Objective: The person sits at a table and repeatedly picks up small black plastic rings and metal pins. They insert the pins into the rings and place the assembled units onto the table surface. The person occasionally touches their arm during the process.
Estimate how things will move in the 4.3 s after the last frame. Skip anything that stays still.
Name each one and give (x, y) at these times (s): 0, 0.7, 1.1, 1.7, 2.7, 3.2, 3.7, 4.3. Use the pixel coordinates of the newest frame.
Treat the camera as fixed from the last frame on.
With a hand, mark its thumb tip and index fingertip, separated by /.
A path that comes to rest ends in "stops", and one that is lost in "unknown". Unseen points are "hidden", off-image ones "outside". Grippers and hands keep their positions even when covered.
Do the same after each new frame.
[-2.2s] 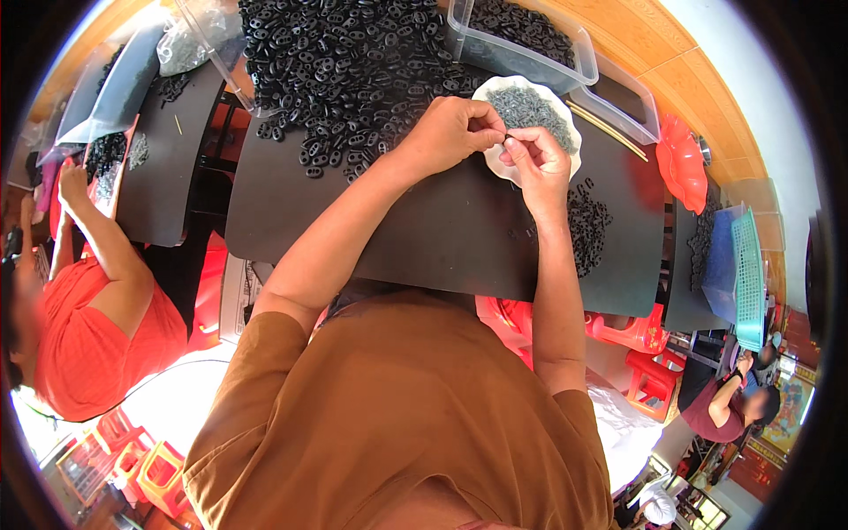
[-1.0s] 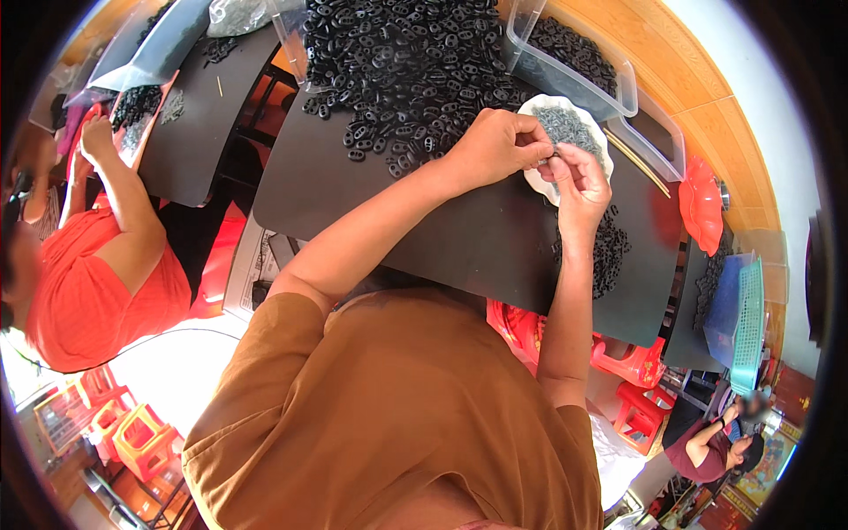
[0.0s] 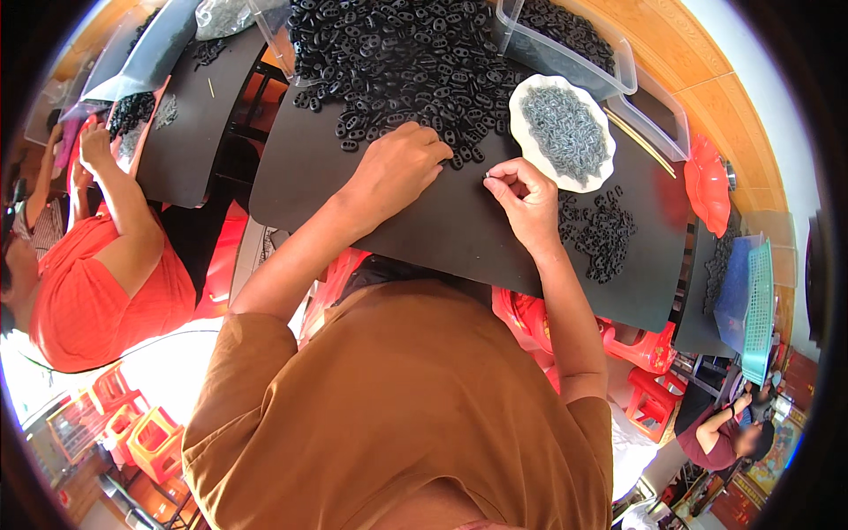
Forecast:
small black plastic insert: (486, 176) (503, 169) (502, 167) (503, 164) hidden hidden hidden hidden
black oval plastic ring: (464, 168) (497, 165) (492, 162) (496, 158) (494, 168) (494, 177) stops
left hand: (437, 169)/(445, 155) (489, 172)/(504, 155) (489, 170)/(498, 160) (487, 164)/(495, 151) (482, 167)/(490, 160) (482, 174)/(486, 169) stops
right hand: (488, 182)/(494, 178) (504, 173)/(507, 169) (503, 170)/(506, 167) (505, 168)/(509, 164) (488, 178)/(501, 166) (490, 185)/(499, 175) stops

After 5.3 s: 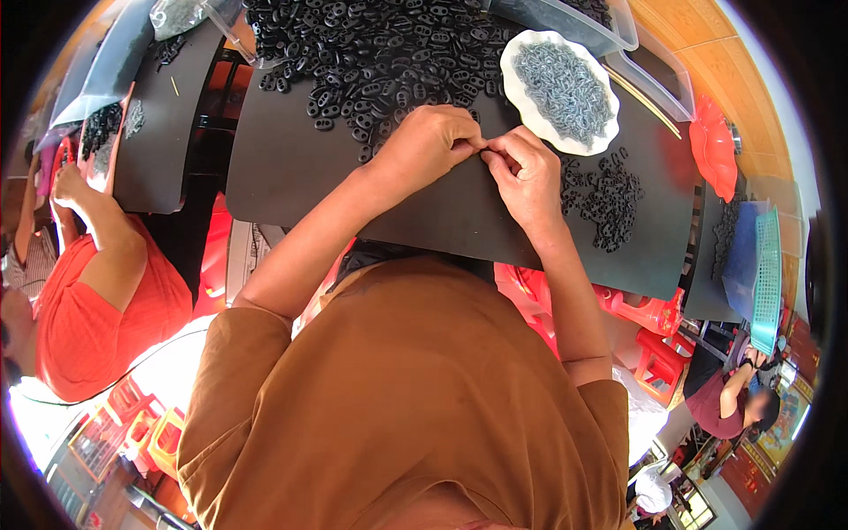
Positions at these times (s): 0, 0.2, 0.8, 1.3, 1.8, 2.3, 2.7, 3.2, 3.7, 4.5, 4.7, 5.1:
left hand: (475, 145)/(475, 142) (476, 144)/(481, 137) (472, 131)/(481, 123) (462, 129)/(471, 121) (542, 199)/(552, 191) (538, 205)/(540, 200) (504, 176)/(505, 170) (505, 152)/(505, 161) (501, 176)/(502, 165) (498, 190)/(502, 186) (498, 190)/(504, 186) (489, 190)/(498, 186)
right hand: (489, 155)/(492, 148) (490, 155)/(496, 149) (613, 10)/outside (558, 210)/(558, 190) (566, 203)/(570, 198) (561, 197)/(564, 194) (546, 203)/(555, 200) (535, 180)/(542, 180) (560, 148)/(564, 140) (573, 149)/(567, 142) (566, 149)/(559, 141) (564, 149)/(560, 146)

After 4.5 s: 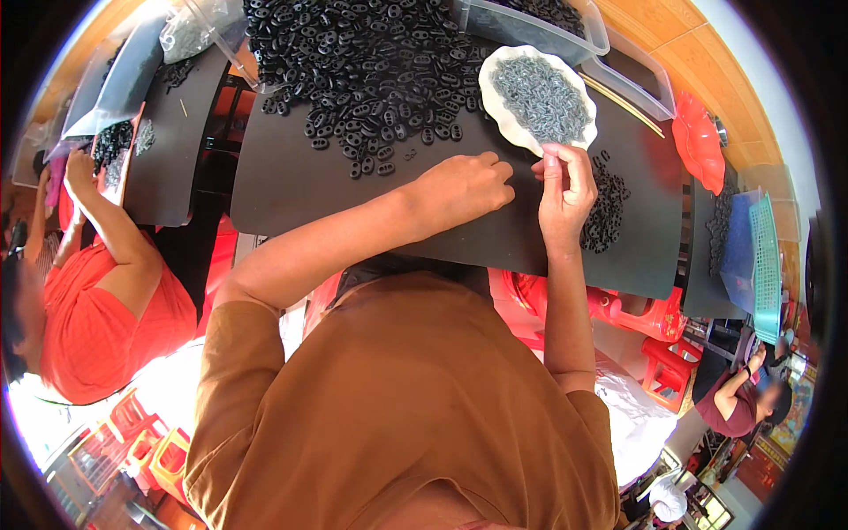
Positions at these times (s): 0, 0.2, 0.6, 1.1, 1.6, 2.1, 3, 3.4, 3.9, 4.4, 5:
small black plastic insert: hidden hidden hidden (475, 191) (491, 164) (491, 154) (485, 152) (482, 151) (482, 148) (482, 148) (478, 157)
small metal pin: (543, 148) (535, 145) (536, 152) (521, 163) (509, 177) (496, 154) (492, 146) (488, 150) (484, 154) (485, 155) hidden
left hand: (484, 199)/(487, 196) (484, 200)/(490, 195) (475, 200)/(483, 196) (465, 196)/(475, 184) (484, 169)/(486, 165) (484, 153)/(488, 152) (476, 158)/(481, 150) (477, 156)/(479, 141) (477, 159)/(476, 139) (475, 158)/(476, 139) (476, 161)/(477, 147)
right hand: (551, 154)/(545, 148) (545, 155)/(538, 148) (543, 155)/(539, 153) (526, 166)/(528, 160) (511, 177)/(517, 177) (495, 156)/(498, 154) (498, 143)/(496, 141) (493, 148)/(492, 145) (490, 156)/(492, 150) (491, 156)/(492, 152) (488, 157)/(484, 155)

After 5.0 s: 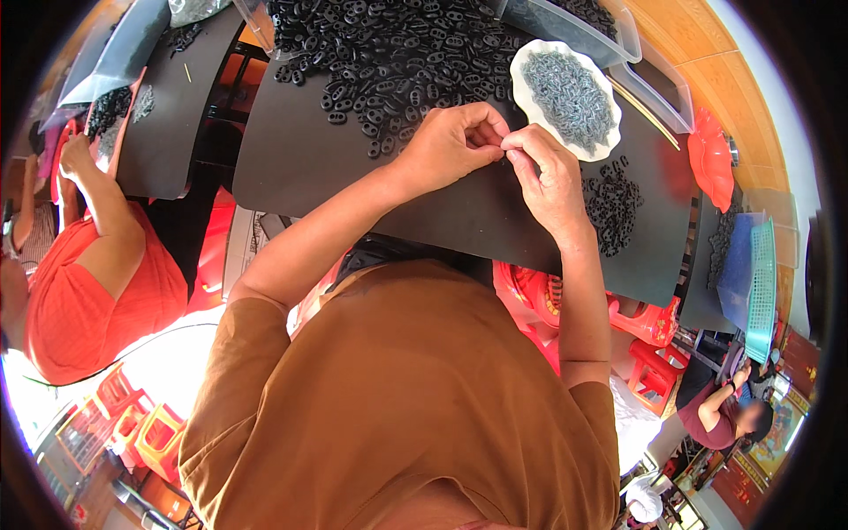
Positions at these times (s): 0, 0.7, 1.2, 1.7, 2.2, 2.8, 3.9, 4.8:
black oval plastic ring: hidden hidden hidden hidden hidden hidden (467, 118) (492, 128)
left hand: (500, 152)/(502, 138) (501, 156)/(501, 138) (499, 145)/(498, 127) (498, 145)/(496, 129) (496, 148)/(494, 134) (465, 146)/(469, 138) (457, 122)/(460, 113) (493, 137)/(496, 123)
right hand: (514, 150)/(511, 147) (513, 153)/(511, 148) (526, 143)/(517, 128) (517, 145)/(520, 142) (514, 147)/(518, 144) (511, 160)/(515, 159) (513, 155)/(513, 151) (510, 143)/(511, 140)

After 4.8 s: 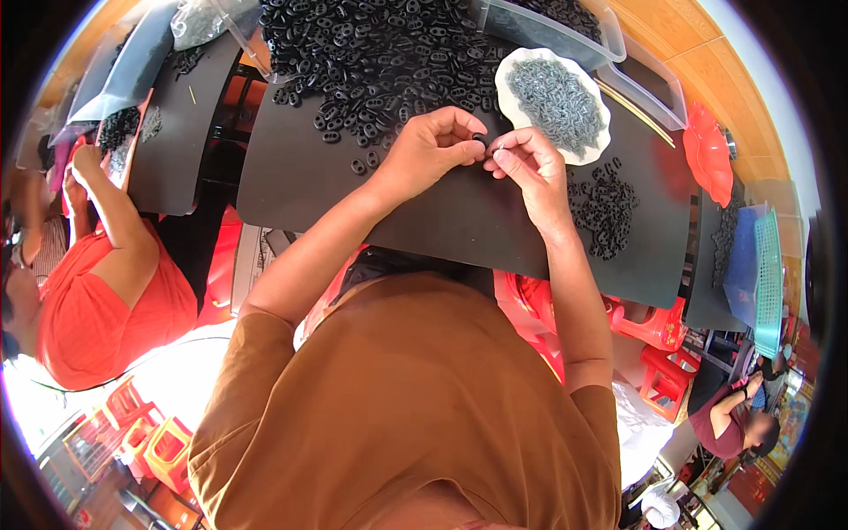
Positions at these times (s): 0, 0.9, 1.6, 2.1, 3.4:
right hand: (498, 152)/(499, 149) (495, 155)/(497, 150) (495, 153)/(496, 150) (499, 152)/(499, 150) (480, 162)/(492, 150)

